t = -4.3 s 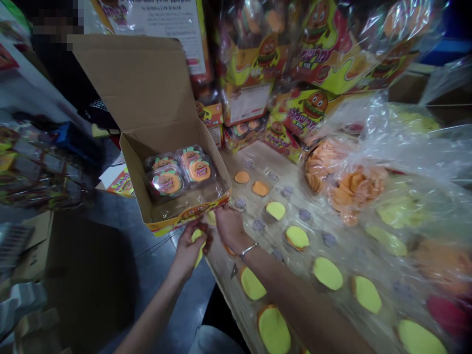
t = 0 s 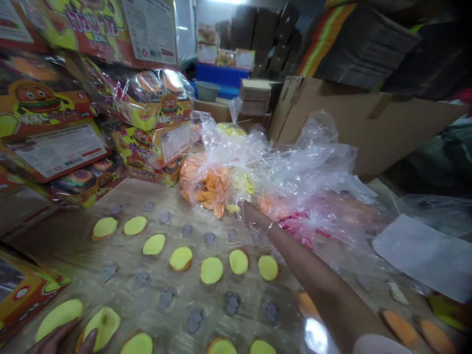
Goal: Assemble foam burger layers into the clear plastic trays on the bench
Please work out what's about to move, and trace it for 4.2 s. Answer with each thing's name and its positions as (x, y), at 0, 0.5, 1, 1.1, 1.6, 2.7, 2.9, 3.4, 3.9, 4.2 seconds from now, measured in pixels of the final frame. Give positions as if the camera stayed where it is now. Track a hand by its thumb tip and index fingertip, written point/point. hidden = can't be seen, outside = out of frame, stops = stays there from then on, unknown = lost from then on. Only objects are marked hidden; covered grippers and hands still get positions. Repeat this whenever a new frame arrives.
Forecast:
handful of yellow foam slices: hidden (251, 212) (343, 332) outside outside (355, 311) (368, 333) outside outside outside
yellow foam slice: hidden hidden hidden hidden hidden hidden (322, 311) (320, 303) (314, 303) (314, 303)
right hand: (235, 212)/(236, 210) (244, 202)/(246, 199) (326, 314)/(325, 304) (345, 343)/(340, 328) outside (357, 325)/(351, 314) (331, 327)/(323, 313) outside outside outside

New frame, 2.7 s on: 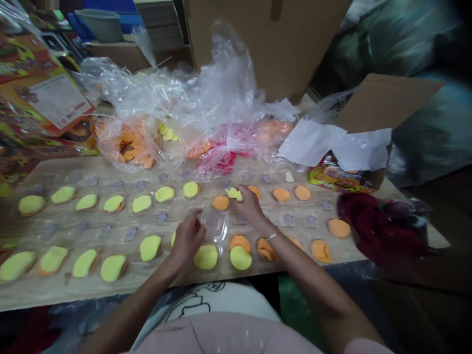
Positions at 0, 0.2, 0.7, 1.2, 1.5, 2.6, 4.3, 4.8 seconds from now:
handful of yellow foam slices: (235, 194) (238, 202) (249, 225) (242, 246) (246, 238) (292, 189) hidden hidden
yellow foam slice: (240, 258) (240, 258) (240, 258) (237, 254) (242, 245) stops
left hand: (202, 226)/(204, 211) (201, 226)/(200, 213) (221, 204)/(222, 197) (227, 235)/(232, 232) (237, 239)/(240, 233) (253, 193)/(252, 195) unknown
right hand: (234, 201)/(232, 196) (222, 208)/(218, 203) (249, 230)/(243, 230) (250, 249)/(241, 247) (244, 245)/(240, 232) (293, 186)/(291, 181) unknown

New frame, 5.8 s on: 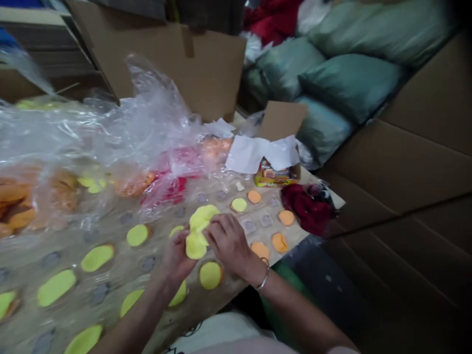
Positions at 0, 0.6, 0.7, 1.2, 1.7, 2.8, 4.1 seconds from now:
bunch of yellow foam slices: (201, 230) (221, 221) (221, 224) (228, 231) (221, 233) (222, 246) (246, 246)
yellow foam slice: hidden hidden hidden hidden (258, 263) (242, 263) (242, 263)
yellow foam slice: hidden hidden hidden hidden (252, 247) (260, 301) (283, 239)
left hand: (196, 230)/(198, 221) (220, 216)/(225, 213) (219, 218)/(222, 214) (227, 224)/(227, 218) (221, 226)/(222, 221) (220, 240)/(223, 232) (249, 240)/(250, 236)
right hand: (207, 231)/(205, 231) (255, 199)/(254, 196) (258, 193)/(255, 190) (243, 214)/(241, 210) (252, 244)/(250, 238) (260, 303)/(261, 298) (285, 238)/(283, 232)

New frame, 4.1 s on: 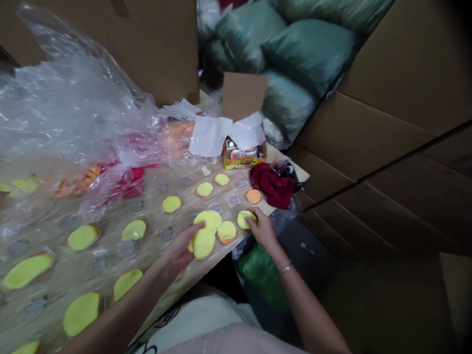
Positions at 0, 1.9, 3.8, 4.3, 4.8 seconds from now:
bunch of yellow foam slices: (205, 232) (185, 246) hidden hidden hidden
yellow foam slice: (246, 219) (226, 233) stops
left hand: (207, 225)/(210, 222) (181, 234)/(179, 231) unknown
right hand: (247, 218)/(245, 212) (213, 250)/(217, 252) (214, 171)/(214, 174) (204, 172)/(205, 170) unknown

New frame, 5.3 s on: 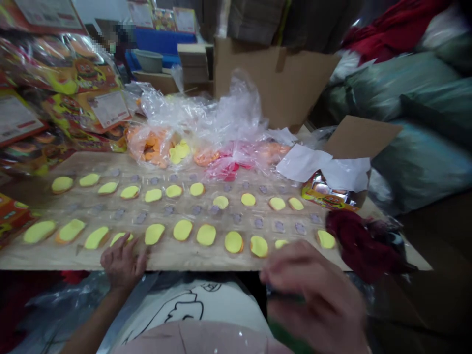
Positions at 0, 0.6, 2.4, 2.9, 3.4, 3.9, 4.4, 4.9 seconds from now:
bunch of red foam slices: hidden hidden (221, 170) (232, 167) (229, 168) (206, 211) stops
left hand: (144, 251)/(137, 240) (217, 163)/(216, 163) unknown
right hand: (265, 303)/(258, 284) (224, 180)/(225, 176) (216, 160)/(216, 162) (230, 161)/(230, 161) (230, 165)/(230, 164) (205, 208)/(208, 199) (204, 207)/(200, 203) (196, 185)/(193, 186)

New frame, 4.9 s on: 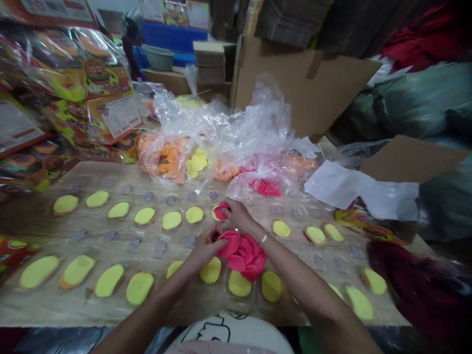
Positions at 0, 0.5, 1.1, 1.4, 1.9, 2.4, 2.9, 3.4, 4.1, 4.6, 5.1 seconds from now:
red foam slice: hidden (212, 236) (199, 213) stops
red foam slice: hidden hidden (220, 228) (208, 235) (174, 218) stops
red foam slice: hidden hidden hidden hidden hidden hidden hidden (236, 252) (181, 270) (175, 278) hidden
red foam slice: hidden hidden hidden hidden hidden hidden hidden hidden (227, 249) (234, 287) (196, 285)
left hand: (229, 242)/(223, 239) (211, 226)/(210, 226) (198, 214)/(200, 208) (203, 231)/(205, 229) (168, 217)/(172, 216) (236, 265)/(237, 268) (211, 270)/(212, 265) (235, 269)/(233, 246) (185, 274)/(187, 255) (179, 270)/(179, 253) (186, 281)/(180, 262)
right hand: (224, 210)/(221, 211) (216, 236)/(214, 233) (223, 223)/(221, 223) (212, 231)/(208, 229) (252, 232)/(250, 233) (245, 255)/(239, 258) (240, 255)/(239, 248) (239, 253)/(242, 250) (236, 248)/(239, 248) (242, 286)/(234, 286) (191, 287)/(193, 289)

